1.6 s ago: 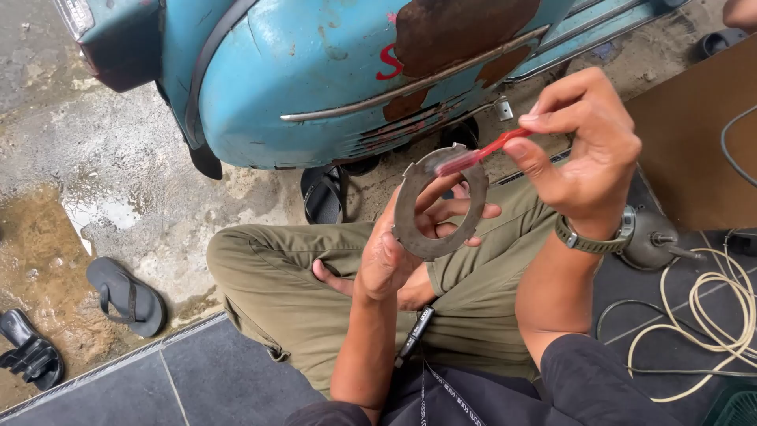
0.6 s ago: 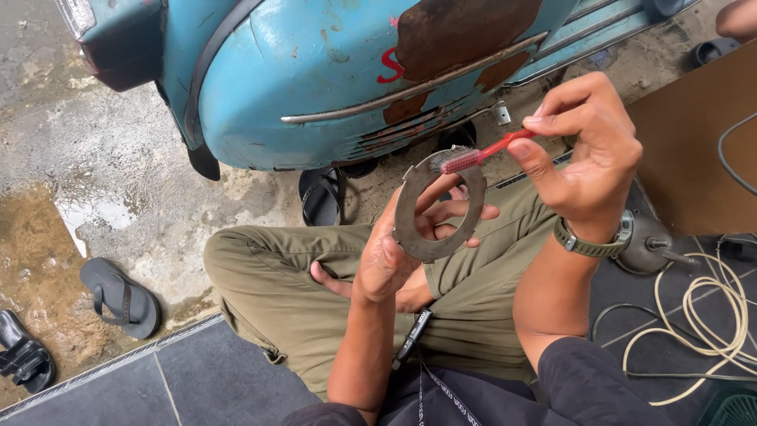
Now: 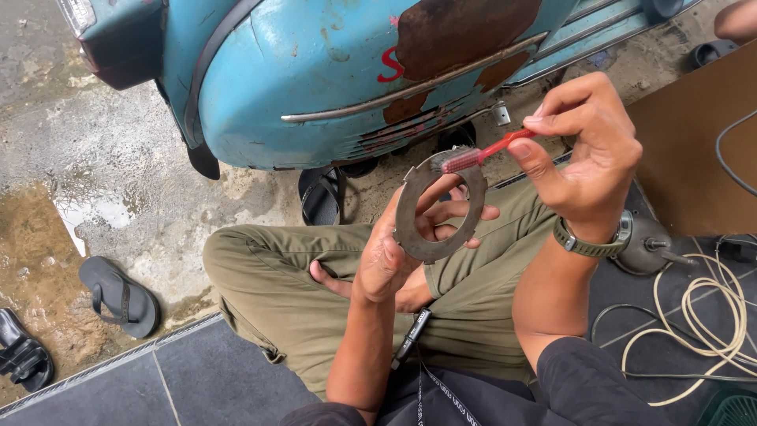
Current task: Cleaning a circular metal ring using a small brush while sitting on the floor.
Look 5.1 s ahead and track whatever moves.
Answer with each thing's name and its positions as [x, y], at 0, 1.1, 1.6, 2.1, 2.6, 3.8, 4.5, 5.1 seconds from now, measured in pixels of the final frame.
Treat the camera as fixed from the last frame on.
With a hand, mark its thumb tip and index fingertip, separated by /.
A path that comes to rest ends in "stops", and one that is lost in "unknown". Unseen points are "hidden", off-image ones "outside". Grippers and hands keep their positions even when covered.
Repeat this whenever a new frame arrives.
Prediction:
tabbed metal ring: [440, 205] [451, 231] [452, 271] [447, 299] [431, 295] [366, 232] [378, 59] [373, 90]
red toothbrush: [491, 150] [488, 185] [513, 193] [491, 241] [480, 233] [428, 171] [438, 42] [437, 73]
left hand: [394, 245]/[446, 174] [399, 274]/[459, 184] [394, 327]/[461, 219] [386, 359]/[464, 234] [372, 351]/[448, 231] [307, 274]/[385, 184] [315, 79]/[394, 23] [320, 107]/[394, 68]
right hand: [512, 140]/[535, 132] [506, 175]/[528, 163] [541, 185]/[565, 172] [510, 235]/[538, 215] [505, 223]/[530, 207] [443, 167]/[462, 153] [466, 36]/[470, 21] [465, 82]/[459, 62]

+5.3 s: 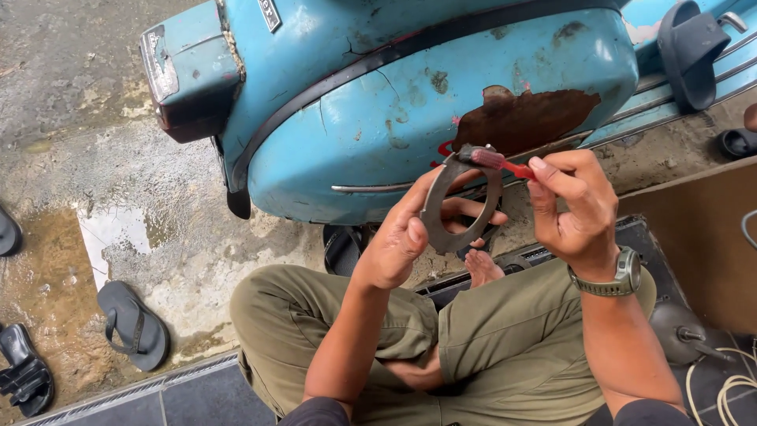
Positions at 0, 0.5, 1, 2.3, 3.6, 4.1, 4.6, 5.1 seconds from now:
red toothbrush: [507, 166] [514, 165] [505, 179] [499, 188] [494, 188] [510, 172] [499, 180] [494, 178]
left hand: [418, 226]/[472, 169] [410, 230]/[470, 169] [429, 237]/[476, 172] [423, 235]/[482, 181] [421, 238]/[470, 175] [414, 230]/[476, 181] [416, 239]/[474, 182] [414, 238]/[465, 180]

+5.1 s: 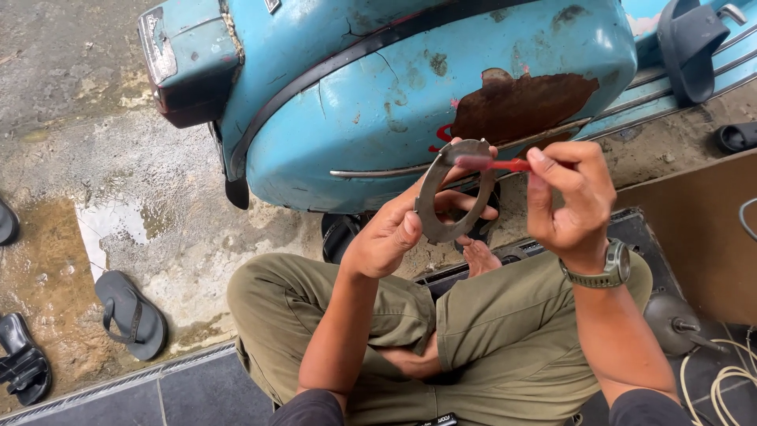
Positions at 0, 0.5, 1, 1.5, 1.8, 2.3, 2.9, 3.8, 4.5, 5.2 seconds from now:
red toothbrush: [498, 164] [497, 169] [494, 179] [504, 167] [494, 176] [501, 169] [509, 163] [497, 181] [505, 168] [507, 167]
left hand: [418, 221]/[470, 164] [420, 219]/[464, 149] [427, 221]/[461, 148] [424, 222]/[467, 153] [424, 223]/[466, 152] [420, 222]/[463, 154] [421, 225]/[470, 156] stops

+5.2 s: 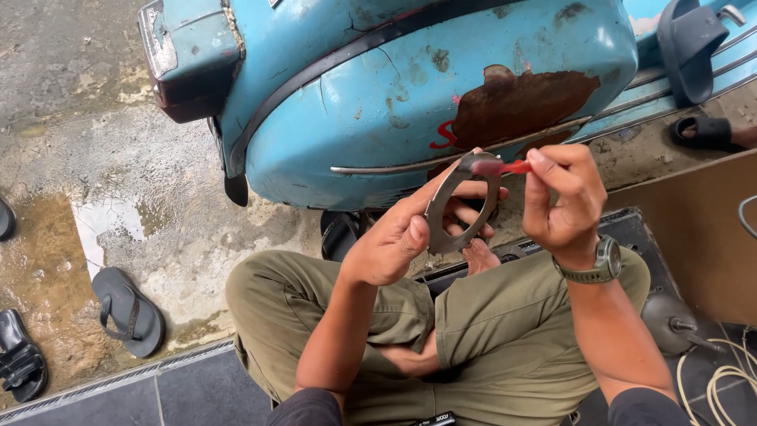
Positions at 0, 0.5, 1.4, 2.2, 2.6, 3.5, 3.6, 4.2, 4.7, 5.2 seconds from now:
red toothbrush: [507, 168] [495, 181] [492, 187] [508, 167] [493, 179] [499, 162] [485, 182] [498, 164] [481, 183] [495, 163]
right hand: [530, 166]/[533, 157] [520, 172]/[520, 165] [519, 177]/[517, 169] [531, 165]/[533, 155] [519, 174]/[518, 165] [523, 167]/[524, 154] [512, 178]/[510, 169] [521, 170]/[521, 157] [510, 180]/[507, 170] [519, 169]/[519, 156]

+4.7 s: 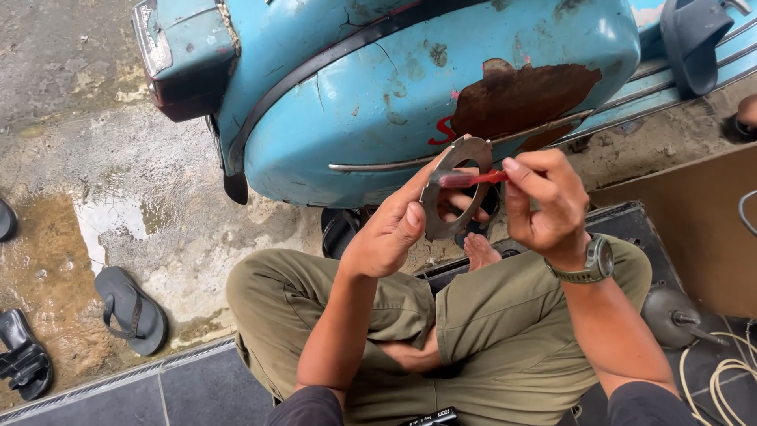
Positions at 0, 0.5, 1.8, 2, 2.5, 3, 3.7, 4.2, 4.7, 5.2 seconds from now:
red toothbrush: [481, 179] [495, 158] [499, 154] [479, 171] [492, 153] [472, 173] [473, 172] [485, 157] stops
left hand: [420, 210]/[460, 153] [416, 209]/[466, 161] [410, 200]/[475, 162] [406, 204]/[465, 167] [415, 206]/[455, 143] [410, 196]/[464, 167] [400, 191]/[461, 161] [407, 201]/[468, 155] [410, 202]/[466, 167] [407, 222]/[466, 166]
right hand: [511, 175]/[507, 164] [519, 164]/[519, 151] [525, 164]/[516, 144] [510, 174]/[500, 156] [521, 163]/[519, 149] [509, 174]/[502, 162] [511, 176]/[497, 158] [518, 164]/[516, 150] stops

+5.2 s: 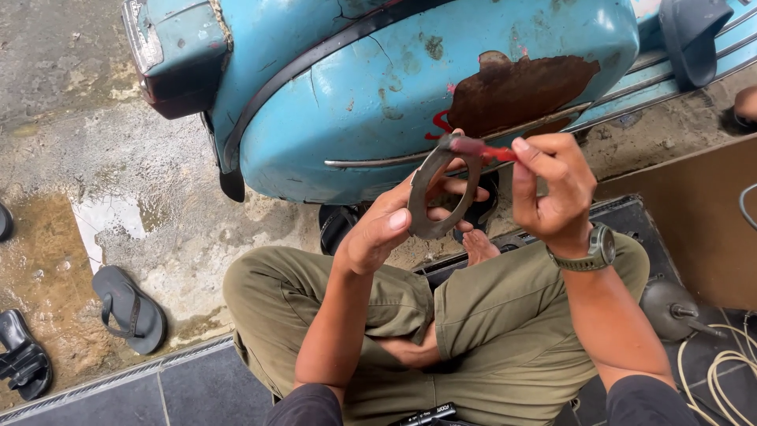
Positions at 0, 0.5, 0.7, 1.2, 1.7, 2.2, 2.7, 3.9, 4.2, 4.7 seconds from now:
red toothbrush: [488, 151] [483, 159] [491, 151] [489, 161] [492, 156] [497, 152] [483, 168] [496, 153] [498, 152] [486, 165]
left hand: [405, 220]/[464, 164] [407, 211]/[463, 162] [402, 214]/[461, 157] [413, 206]/[465, 155] [414, 209]/[470, 160] [408, 208]/[469, 159] [415, 210]/[469, 167] [410, 200]/[474, 155] [413, 200]/[473, 156] [416, 202]/[474, 163]

